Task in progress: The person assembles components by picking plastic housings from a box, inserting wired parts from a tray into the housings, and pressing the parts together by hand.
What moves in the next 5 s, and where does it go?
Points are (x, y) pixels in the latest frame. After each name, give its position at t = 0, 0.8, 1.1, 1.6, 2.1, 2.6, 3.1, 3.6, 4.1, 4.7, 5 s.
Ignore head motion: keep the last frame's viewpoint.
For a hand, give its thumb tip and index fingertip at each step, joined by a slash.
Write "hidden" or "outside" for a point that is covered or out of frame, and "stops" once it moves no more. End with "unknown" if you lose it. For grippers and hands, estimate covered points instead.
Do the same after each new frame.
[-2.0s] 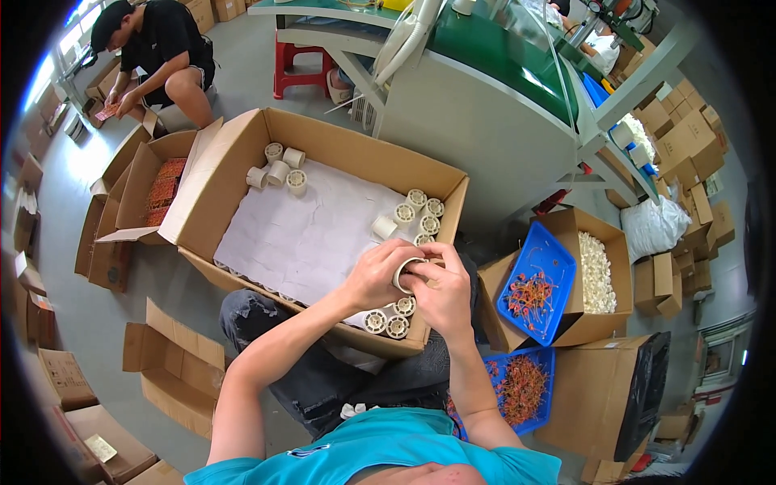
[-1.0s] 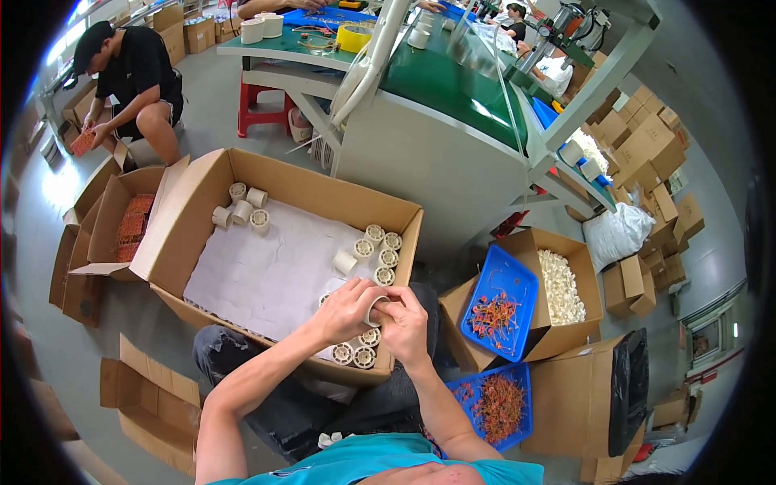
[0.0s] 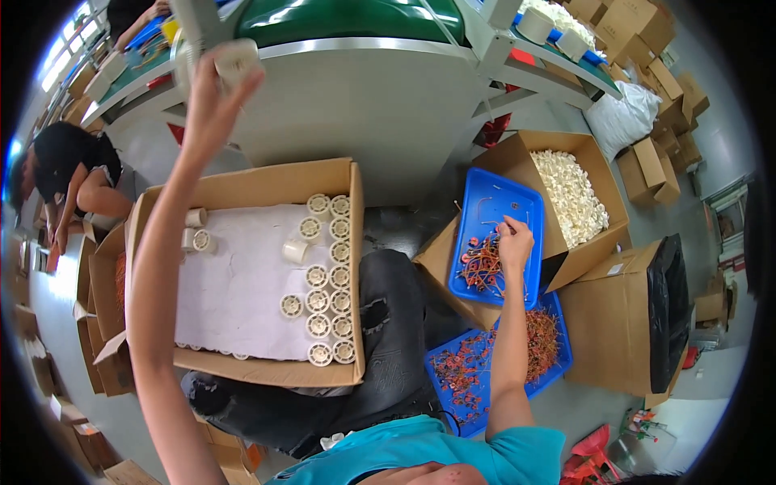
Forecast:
white plastic housing: (238, 62) hidden hidden outside stops
white plastic housing: (295, 251) (295, 251) (299, 258) (307, 273) (320, 294) (309, 323) (291, 311) (294, 321) (299, 320) (303, 321) (306, 324)
red part with orange wires: hidden hidden (489, 222) (500, 223) (410, 281) (360, 295) (356, 294) (304, 314) (302, 326) hidden hidden
left hand: (253, 79)/(230, 54) (289, 37)/(267, 5) (303, 266)/(303, 232) (300, 255)/(305, 228) (345, 312)/(345, 285) (341, 346)/(336, 322) (321, 320)/(293, 283) (323, 326)/(296, 293) (327, 327)/(301, 296) (327, 322)/(306, 294) (328, 325)/(309, 296)
right hand: (500, 223)/(503, 215) (506, 239)/(507, 237) (495, 225)/(496, 214) (503, 223)/(505, 216) (427, 275)/(423, 262) (360, 303)/(357, 288) (379, 300)/(383, 286) (326, 316)/(319, 312) (318, 329)/(307, 323) (308, 321)/(301, 308) (312, 322)/(305, 309)

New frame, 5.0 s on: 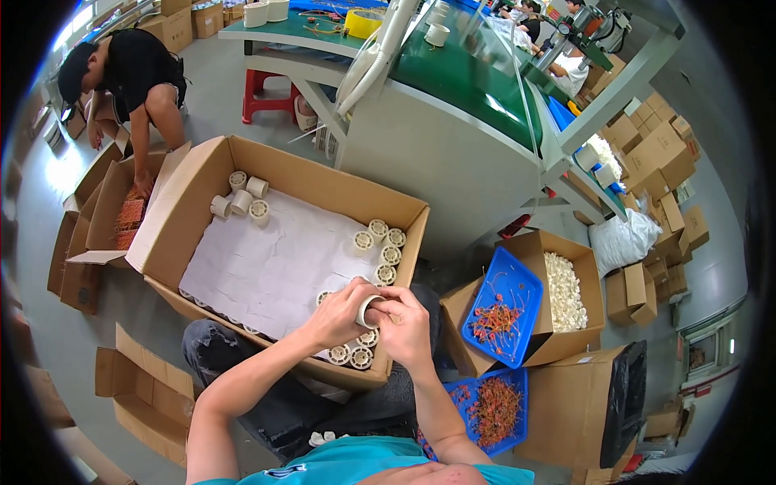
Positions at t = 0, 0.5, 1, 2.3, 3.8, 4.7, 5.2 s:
left hand: (371, 324)/(375, 291) (375, 325)/(378, 297) (366, 325)/(375, 300) (368, 325)/(376, 297) (428, 84)/(433, 57) outside (243, 462)/(248, 458)
right hand: (371, 313)/(370, 300) (369, 318)/(370, 306) (366, 319)/(365, 309) (369, 320)/(366, 313) (416, 428)/(417, 427) (390, 473)/(387, 478) (404, 464)/(401, 469)

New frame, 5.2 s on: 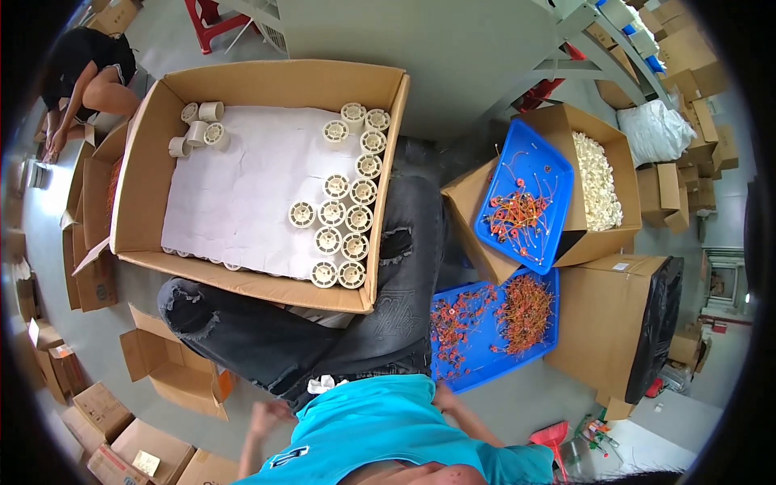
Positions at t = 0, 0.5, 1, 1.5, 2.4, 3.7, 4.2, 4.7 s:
white plastic housing: (302, 215) (302, 215) (306, 210) (312, 201) (278, 215) (294, 237) (293, 237) (298, 243)
red part with orange wires: hidden hidden (551, 177) (444, 194) (332, 232) hidden hidden hidden
left hand: (265, 402)/(269, 397) (287, 228)/(301, 177) (323, 221)/(325, 188) (343, 241)/(343, 184) (308, 204)/(282, 183) (320, 230)/(306, 204) (322, 229)/(311, 200) (310, 235)/(309, 205)
right hand: (426, 383)/(424, 388) (499, 193)/(497, 186) (554, 189)/(561, 180) (476, 196)/(476, 177) (364, 236)/(363, 222) (301, 239)/(295, 223) (305, 232)/(298, 218) (306, 237)/(301, 225)

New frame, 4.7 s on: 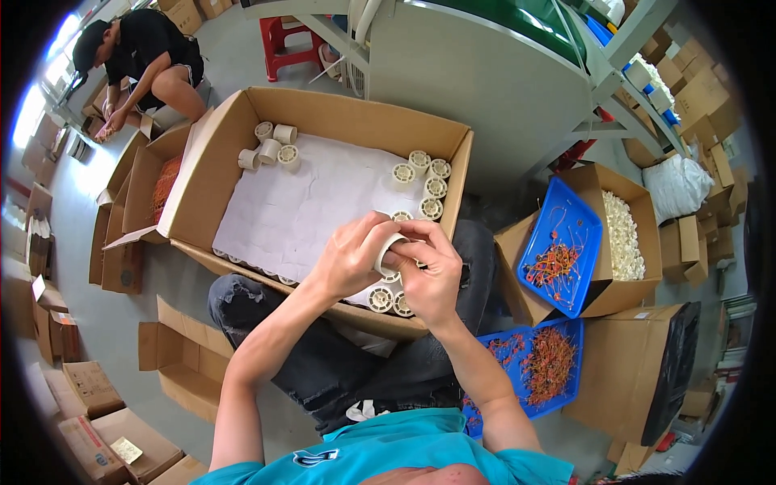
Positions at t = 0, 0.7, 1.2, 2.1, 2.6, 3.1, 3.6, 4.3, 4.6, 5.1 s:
white plastic housing: (389, 253) (389, 249) (389, 252) (405, 217) outside hidden hidden outside outside hidden
white plastic housing: (401, 221) (401, 221) (401, 221) (401, 221) (401, 221) (401, 221) (401, 221) (400, 181) (411, 233) (391, 270)
red part with orange wires: hidden hidden hidden hidden hidden hidden hidden (591, 219) (467, 227) (440, 257)
left hand: (386, 256)/(396, 226) (396, 255)/(398, 231) (387, 249)/(394, 224) (406, 222)/(405, 186) outside (449, 52)/(457, 19) (387, 237)/(399, 205) (422, 201)/(407, 180) (414, 248)/(429, 218) (409, 289)/(400, 244)
right hand: (388, 253)/(388, 242) (392, 255)/(386, 244) (384, 250)/(381, 241) (421, 243)/(424, 225) (457, 276)/(457, 269) (506, 264)/(505, 258) (577, 249)/(580, 247) (597, 231)/(603, 228) (480, 237)/(478, 228) (448, 263)/(439, 247)

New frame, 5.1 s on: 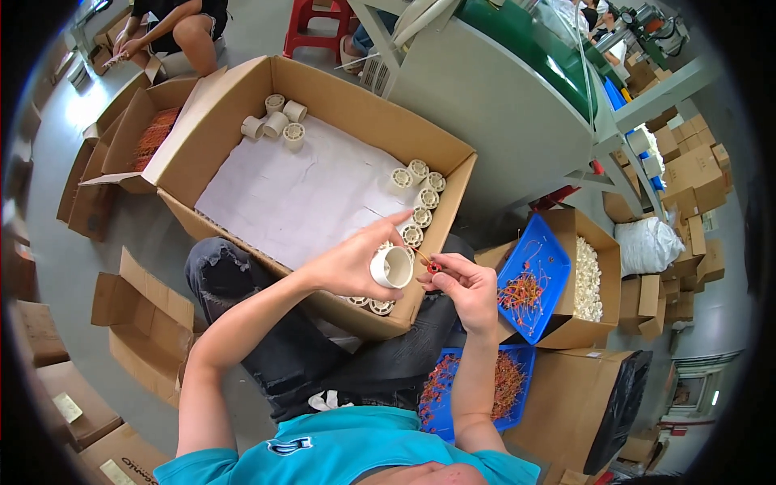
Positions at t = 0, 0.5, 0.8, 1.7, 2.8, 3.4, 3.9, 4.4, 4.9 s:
white plastic housing: (392, 267) (385, 287) (378, 249) (385, 261) (386, 267) (389, 271) (415, 260) hidden hidden
red part with orange wires: (430, 266) (418, 269) (451, 252) (409, 266) hidden hidden hidden hidden hidden
left hand: (397, 290)/(398, 245) (393, 316)/(398, 274) (390, 266)/(382, 223) (390, 272)/(393, 240) (393, 278)/(397, 251) (384, 283)/(392, 257) (397, 272)/(410, 242) (487, 3)/outside (485, 48)/(498, 23)
right hand: (437, 272)/(431, 256) (427, 272)/(427, 257) (464, 258)/(469, 244) (409, 272)/(419, 260) (382, 273)/(383, 260) (380, 274)/(380, 263) (397, 263)/(402, 251) (522, 299)/(532, 290) (533, 302)/(537, 303)

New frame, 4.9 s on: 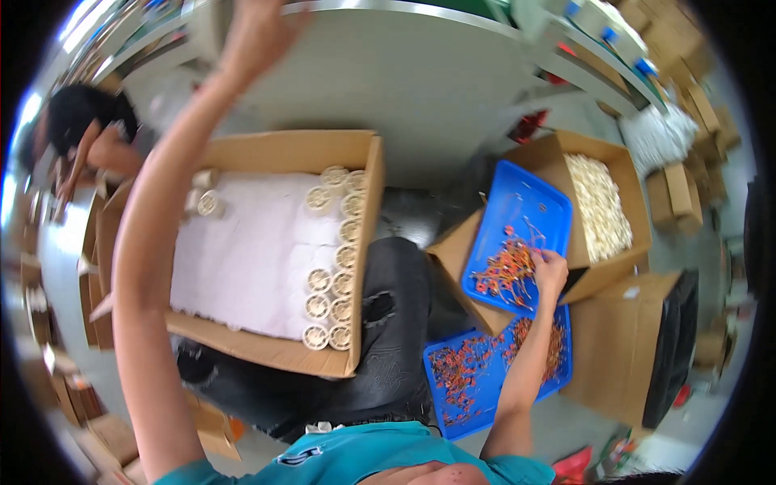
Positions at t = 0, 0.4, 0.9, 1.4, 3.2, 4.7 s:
white plastic housing: (319, 280) (319, 280) (318, 247) (252, 306) (291, 321) (263, 324)
red part with orange wires: (531, 251) (549, 245) (577, 244) (329, 298) (343, 301) (299, 349)
left hand: (311, 14)/outside (331, 288)/(341, 257) (336, 270)/(328, 234) (278, 329)/(285, 283) (308, 347)/(307, 313) (288, 315)/(253, 298)
right hand: (538, 258)/(544, 257) (553, 248)/(557, 241) (572, 248)/(579, 234) (341, 302)/(331, 292) (354, 303)/(352, 297) (319, 363)/(311, 346)

